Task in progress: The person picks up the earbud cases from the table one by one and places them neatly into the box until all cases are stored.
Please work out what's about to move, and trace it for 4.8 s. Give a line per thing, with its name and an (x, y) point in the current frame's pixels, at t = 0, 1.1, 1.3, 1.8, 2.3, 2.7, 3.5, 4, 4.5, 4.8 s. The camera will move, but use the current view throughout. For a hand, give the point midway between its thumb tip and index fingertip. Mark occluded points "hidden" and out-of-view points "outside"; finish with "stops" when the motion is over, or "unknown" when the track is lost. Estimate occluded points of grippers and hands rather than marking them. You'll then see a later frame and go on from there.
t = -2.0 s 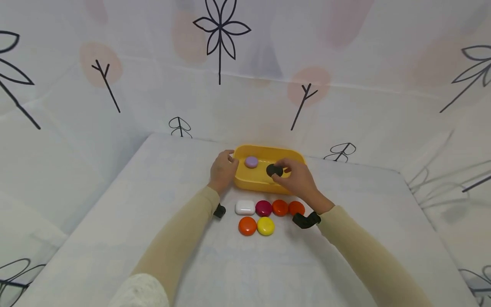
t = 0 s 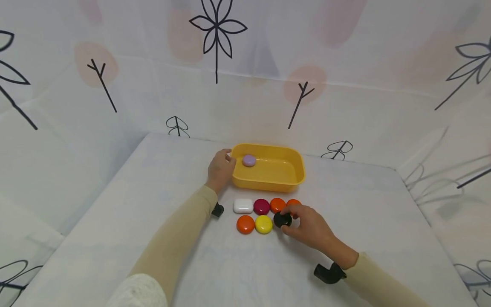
right hand: (288, 223) (288, 227) (287, 221) (281, 192) (266, 172) (259, 165) (253, 157) stops

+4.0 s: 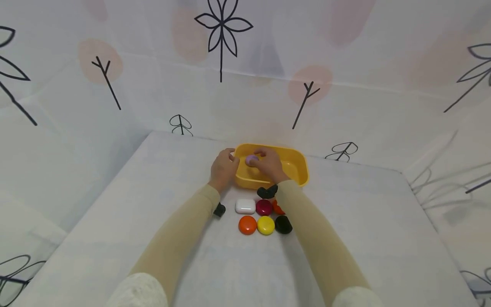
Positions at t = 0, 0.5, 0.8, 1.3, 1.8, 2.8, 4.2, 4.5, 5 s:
lavender round earbud case: (252, 160) (252, 160) (251, 160) (252, 160) (252, 160) (253, 158) (272, 157) (283, 168) (297, 190)
right hand: (258, 158) (257, 159) (256, 160) (256, 160) (256, 160) (257, 158) (279, 159) (291, 170) (304, 194)

